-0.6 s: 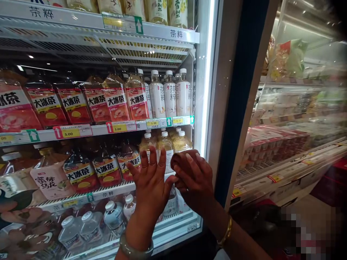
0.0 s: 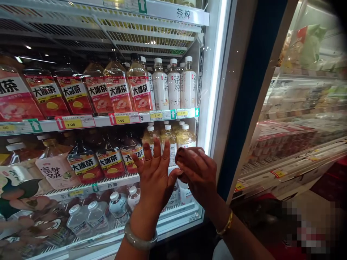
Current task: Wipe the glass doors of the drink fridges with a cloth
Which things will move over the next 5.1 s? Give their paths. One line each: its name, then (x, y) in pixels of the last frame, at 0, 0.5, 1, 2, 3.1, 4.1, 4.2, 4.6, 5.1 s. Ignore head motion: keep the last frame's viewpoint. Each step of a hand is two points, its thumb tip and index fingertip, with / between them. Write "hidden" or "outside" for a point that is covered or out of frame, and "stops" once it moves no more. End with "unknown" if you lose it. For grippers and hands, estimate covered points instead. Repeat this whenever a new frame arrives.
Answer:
brown cloth: (185, 162) (173, 158) (160, 163) (139, 168) (121, 169) (92, 166) (88, 176) (94, 169) (99, 168)
left hand: (180, 169)/(167, 142) (167, 167)/(157, 141) (147, 158)/(133, 140) (129, 163)/(111, 143) (113, 168)/(95, 147) (92, 179)/(74, 158) (91, 180)/(73, 159) (91, 184)/(70, 164) (89, 183)/(69, 164)
right hand: (183, 169)/(179, 162) (175, 170)/(170, 159) (164, 169)/(156, 163) (146, 174)/(132, 168) (127, 177)/(112, 170) (102, 174)/(80, 166) (97, 186)/(76, 178) (104, 177)/(82, 169) (109, 177)/(87, 168)

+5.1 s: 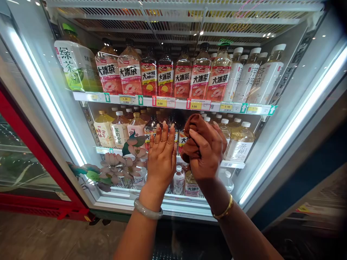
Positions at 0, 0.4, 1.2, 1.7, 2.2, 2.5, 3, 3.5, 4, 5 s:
brown cloth: (194, 136) (184, 151) (169, 139) (167, 135) (164, 140) (154, 146) (147, 140) (137, 135) (136, 129) (117, 122)
left hand: (174, 147)/(173, 128) (172, 147)/(171, 127) (159, 145)/(156, 125) (154, 145)/(153, 124) (154, 143)/(152, 123) (149, 142)/(141, 120) (141, 134)/(134, 112) (140, 134)/(128, 113) (136, 133)/(125, 112) (118, 133)/(108, 110)
right hand: (196, 146)/(190, 134) (189, 158)/(180, 148) (175, 148)/(164, 137) (171, 145)/(161, 133) (170, 151)/(158, 141) (163, 156)/(150, 147) (157, 150)/(141, 140) (145, 146)/(129, 136) (146, 141)/(131, 129) (123, 134)/(107, 120)

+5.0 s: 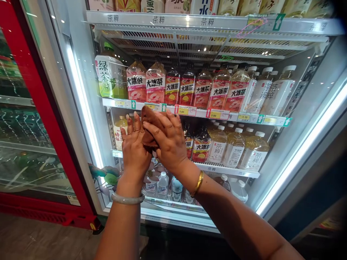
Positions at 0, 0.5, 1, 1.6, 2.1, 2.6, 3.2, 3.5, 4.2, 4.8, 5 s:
brown cloth: (152, 126) (150, 122) (144, 124) (140, 126) (164, 133) (176, 135) (185, 151) (203, 159) (223, 158) (236, 161) (255, 165)
left hand: (148, 136)/(144, 115) (144, 137)/(141, 116) (134, 137)/(135, 117) (139, 138)/(136, 119) (163, 139)/(157, 120) (171, 139)/(165, 121) (184, 151)/(178, 134) (190, 157)/(183, 140) (213, 159)/(211, 143) (226, 163)/(226, 147) (235, 166)/(240, 149)
right hand: (156, 137)/(145, 124) (153, 133)/(143, 120) (152, 135)/(140, 119) (147, 136)/(135, 123) (171, 143)/(162, 132) (182, 143)/(173, 132) (190, 158)/(182, 149) (207, 164)/(201, 156) (223, 170)/(223, 162) (237, 174)/(237, 167) (252, 173)/(256, 165)

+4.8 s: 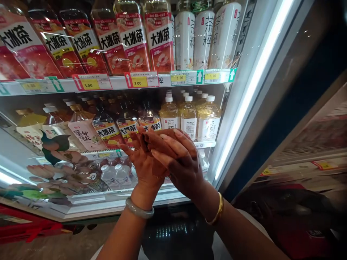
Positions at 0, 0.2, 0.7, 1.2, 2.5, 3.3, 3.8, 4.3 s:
brown cloth: (158, 146) (179, 145) (198, 143) (203, 145) (221, 150) (209, 152) (212, 151) (212, 151)
left hand: (163, 146)/(149, 128) (167, 149)/(159, 129) (180, 149)/(177, 131) (194, 153)/(192, 134) (195, 152)/(196, 133) (195, 153)/(198, 135) stops
right hand: (162, 161)/(154, 154) (179, 155)/(176, 147) (194, 153)/(199, 144) (202, 154)/(204, 147) (217, 155)/(222, 145) (206, 158)/(210, 148) (207, 155)/(213, 144) (208, 154)/(213, 146)

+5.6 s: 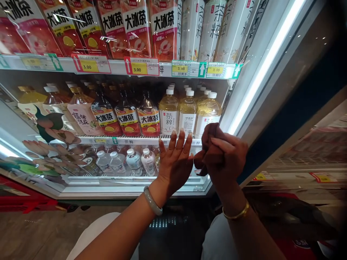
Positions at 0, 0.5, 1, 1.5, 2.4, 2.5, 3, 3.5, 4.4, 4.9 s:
brown cloth: (209, 149) (201, 151) (193, 152) (184, 156) (180, 154) (168, 159) (160, 159) (151, 160) (141, 159) (137, 160)
left hand: (190, 155)/(189, 136) (181, 154)/(178, 135) (175, 155)/(173, 137) (173, 155)/(171, 138) (167, 157)/(161, 139) (165, 158)/(160, 139) (157, 159)/(150, 140) (153, 160)/(143, 140) (147, 159)/(131, 139) (139, 160)/(127, 140)
right hand: (204, 150)/(212, 141) (196, 151)/(202, 144) (188, 154)/(193, 146) (181, 158)/(184, 150) (178, 157)/(179, 148) (167, 163)/(167, 154) (158, 163)/(157, 155) (150, 164)/(148, 156) (140, 164)/(137, 157) (137, 163)/(133, 157)

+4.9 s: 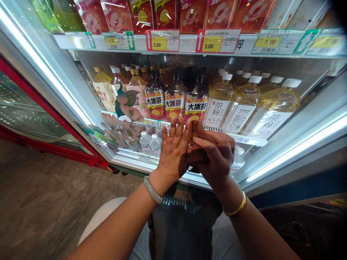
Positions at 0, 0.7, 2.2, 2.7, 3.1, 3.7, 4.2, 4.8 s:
brown cloth: (198, 144) (201, 141) (189, 148) (192, 144) (191, 145) (205, 140) (232, 136) (250, 138)
left hand: (192, 144)/(190, 122) (188, 144)/(182, 122) (183, 143)/(180, 121) (186, 142)/(183, 120) (191, 143)/(185, 119) (194, 139)/(192, 116) (202, 136)/(204, 111) (217, 137)/(222, 111)
right hand: (195, 148)/(197, 141) (196, 144)/(201, 136) (187, 148)/(186, 141) (190, 148)/(190, 140) (189, 147)/(189, 140) (201, 143)/(205, 135) (223, 141)/(229, 132) (239, 142)/(250, 134)

